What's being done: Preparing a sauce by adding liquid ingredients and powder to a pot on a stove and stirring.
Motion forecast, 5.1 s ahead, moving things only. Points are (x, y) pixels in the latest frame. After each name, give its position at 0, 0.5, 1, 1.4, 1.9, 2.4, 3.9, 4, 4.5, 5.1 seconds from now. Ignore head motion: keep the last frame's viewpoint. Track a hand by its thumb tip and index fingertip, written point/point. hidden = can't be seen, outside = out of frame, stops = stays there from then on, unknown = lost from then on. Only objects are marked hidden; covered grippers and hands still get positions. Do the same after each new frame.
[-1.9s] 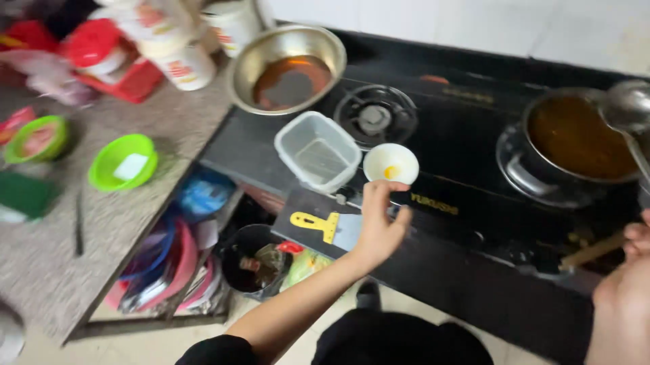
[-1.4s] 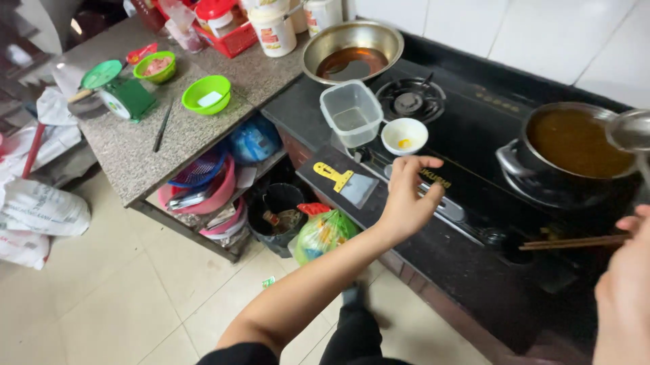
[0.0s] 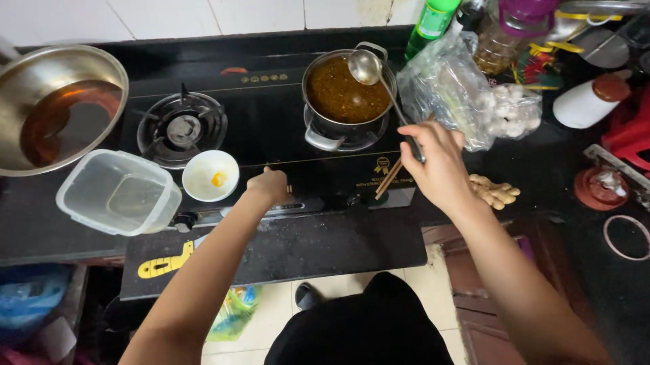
metal ladle with black handle: (392, 101) (386, 101) (388, 108) (382, 93) (372, 68) (367, 69) (368, 70) (365, 76) (373, 93) (361, 86)
left hand: (293, 197)/(279, 179) (273, 186)/(275, 186) (276, 184)/(278, 186) stops
right hand: (403, 146)/(405, 130) (397, 133)/(396, 114) (413, 97)/(415, 95) (427, 89)/(426, 86) (406, 109)/(410, 98) (381, 121)/(385, 107) (384, 107)/(388, 93) (377, 111)/(380, 96) (378, 113)/(387, 100) (379, 59)/(381, 64)

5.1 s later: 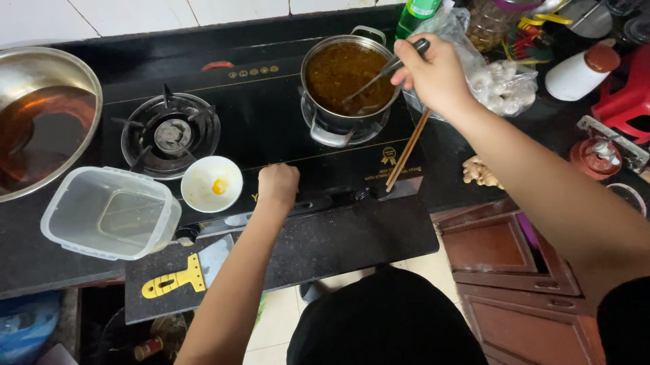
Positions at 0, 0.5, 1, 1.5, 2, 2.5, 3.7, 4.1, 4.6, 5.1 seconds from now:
metal ladle with black handle: (378, 77) (376, 70) (398, 77) (374, 76) (400, 74) (374, 83) (373, 82) (396, 85) (374, 93) (391, 67)
right hand: (397, 47)/(398, 52) (384, 76)/(394, 63) (404, 44)/(416, 45) (387, 65)/(392, 61) (403, 60)/(416, 56) (392, 62)/(394, 62) (387, 73)/(392, 73) (405, 70)/(419, 76) (386, 78)/(393, 80) (409, 61)/(413, 58)

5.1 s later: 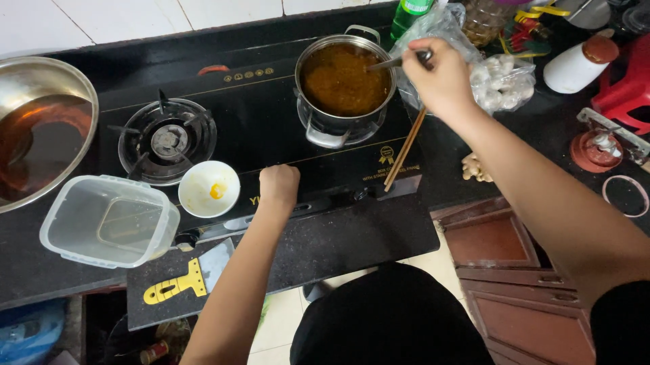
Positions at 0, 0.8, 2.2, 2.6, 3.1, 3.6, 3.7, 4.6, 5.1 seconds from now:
metal ladle with black handle: (386, 64) (358, 68) (401, 80) (369, 75) (366, 106) (401, 87) (394, 78) (394, 103) (370, 70)
right hand: (403, 57)/(407, 54) (377, 78)/(369, 65) (427, 108)/(419, 86) (389, 101)/(383, 80) (406, 132)/(394, 110) (433, 115)/(423, 90) (421, 110)/(414, 83) (416, 140)/(410, 115) (390, 98)/(390, 78)

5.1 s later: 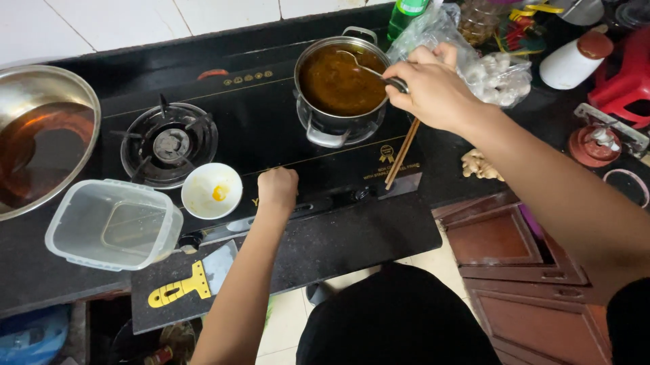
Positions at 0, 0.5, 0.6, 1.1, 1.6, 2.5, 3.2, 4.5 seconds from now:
metal ladle with black handle: (368, 69) (378, 100) (383, 101) (401, 79) (407, 60) (395, 70) (388, 104) (388, 105)
right hand: (388, 97)/(388, 77) (407, 87)/(397, 87) (425, 81)/(408, 84) (466, 68)/(446, 70) (460, 78)/(450, 66) (417, 114)/(420, 91) (425, 99)/(416, 99) (413, 138)/(412, 122)

